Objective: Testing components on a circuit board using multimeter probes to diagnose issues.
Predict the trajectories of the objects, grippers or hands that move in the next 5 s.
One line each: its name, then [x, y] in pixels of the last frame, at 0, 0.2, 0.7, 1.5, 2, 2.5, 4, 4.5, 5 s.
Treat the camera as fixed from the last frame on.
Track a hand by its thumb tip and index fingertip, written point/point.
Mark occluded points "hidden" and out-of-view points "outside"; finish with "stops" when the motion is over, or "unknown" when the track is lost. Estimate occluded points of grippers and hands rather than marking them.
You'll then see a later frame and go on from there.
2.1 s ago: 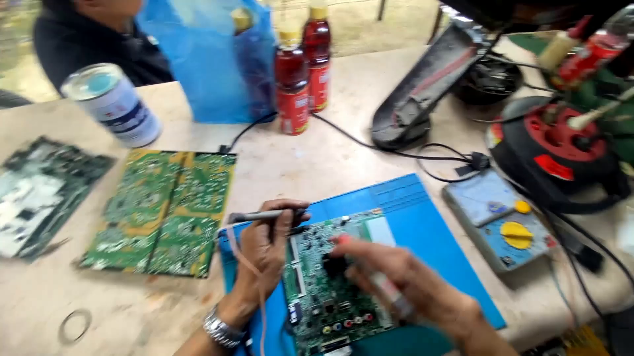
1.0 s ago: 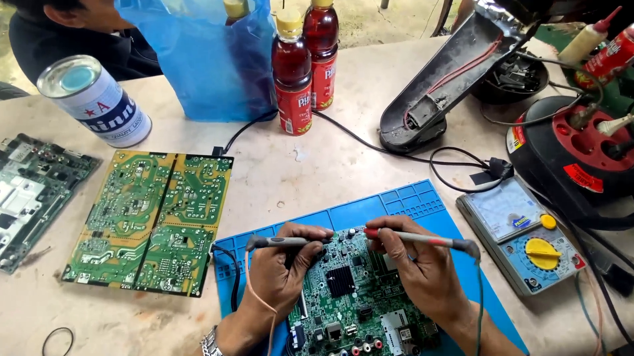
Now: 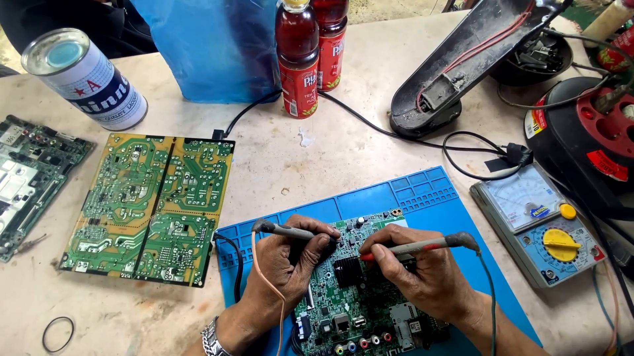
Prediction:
grey multimeter probe with black tip and orange lead: [288, 231] [290, 231] [296, 236] [323, 254] [323, 253] [324, 252] [310, 251] [311, 250] [316, 249]
grey multimeter probe with red tip and green lead: [418, 246] [419, 246] [426, 235] [422, 235] [423, 235] [423, 235] [576, 265] [562, 281] [552, 252]
analog multimeter with yellow dial: [539, 226] [539, 226] [539, 226] [539, 226] [539, 226] [539, 226] [522, 226] [521, 225] [530, 227]
left hand: [325, 236]/[334, 236] [326, 235]/[337, 238] [335, 240]/[339, 236] [353, 258]/[358, 248] [353, 256]/[358, 248] [353, 257]/[358, 247] [346, 256]/[352, 244] [344, 255]/[352, 246] [351, 257]/[359, 246]
right hand: [374, 250]/[360, 252] [373, 249]/[360, 254] [383, 232]/[372, 239] [382, 230]/[374, 240] [383, 231]/[374, 241] [382, 230]/[374, 240] [556, 250]/[547, 230] [532, 259]/[526, 234] [514, 219]/[486, 177]

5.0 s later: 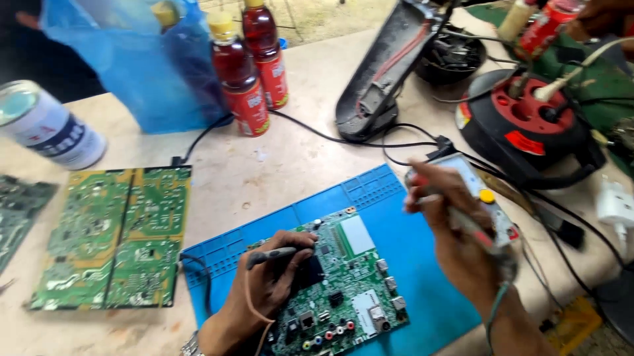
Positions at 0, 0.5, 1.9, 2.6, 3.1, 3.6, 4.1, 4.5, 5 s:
grey multimeter probe with black tip and orange lead: [275, 253] [278, 252] [291, 254] [294, 251] [294, 250] [293, 250] [293, 249] [285, 239] [287, 228]
grey multimeter probe with red tip and green lead: [466, 222] [381, 235] [373, 221] [371, 221] [368, 220] [367, 220] [366, 220] [374, 224] [375, 230]
left hand: [308, 255]/[314, 244] [308, 255]/[312, 244] [314, 254]/[318, 242] [317, 251]/[318, 244] [317, 251]/[319, 245] [317, 252]/[319, 242] [316, 251]/[318, 240] [313, 242]/[314, 236] [313, 241]/[314, 234]
right hand: [431, 199]/[409, 167] [338, 236]/[326, 223] [329, 234]/[331, 240] [326, 237]/[326, 242] [325, 237]/[326, 240] [324, 237]/[326, 240] [324, 236]/[325, 239] [326, 240]/[328, 239] [328, 243]/[328, 241]

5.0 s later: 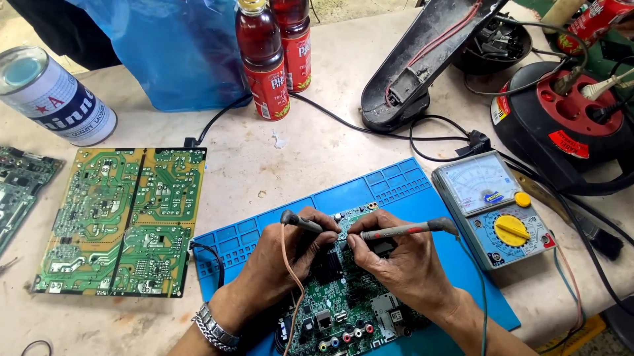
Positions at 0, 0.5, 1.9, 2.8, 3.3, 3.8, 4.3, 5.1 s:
grey multimeter probe with red tip and green lead: [401, 230] [398, 232] [393, 236] [400, 232] [403, 216] [395, 221] [395, 221] [401, 221]
right hand: [349, 241]/[348, 239] [347, 243]/[345, 236] [346, 244]/[345, 238] [349, 240]/[349, 236] [353, 230]/[348, 226] [346, 232]/[344, 230] [346, 232]/[344, 230] [348, 232]/[349, 226]

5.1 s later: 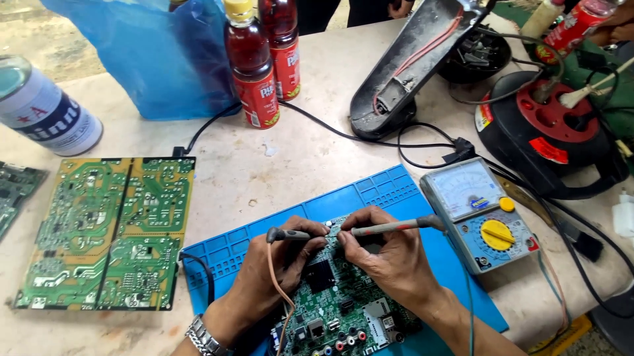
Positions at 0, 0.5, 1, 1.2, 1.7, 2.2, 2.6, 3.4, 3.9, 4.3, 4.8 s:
grey multimeter probe with red tip and green lead: [390, 226] [389, 253] stops
right hand: [339, 239]/[339, 232] [334, 250]/[341, 247] stops

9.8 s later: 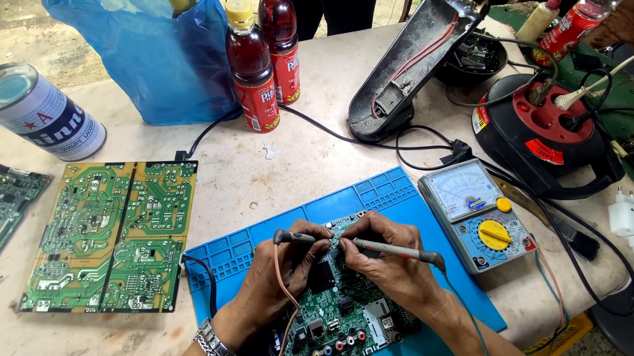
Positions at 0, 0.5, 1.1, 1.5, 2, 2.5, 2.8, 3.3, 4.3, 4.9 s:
grey multimeter probe with black tip and orange lead: [299, 237] [293, 233] [309, 227] stops
left hand: [327, 246]/[328, 237] [327, 235]/[329, 229] [338, 232]/[341, 228] stops

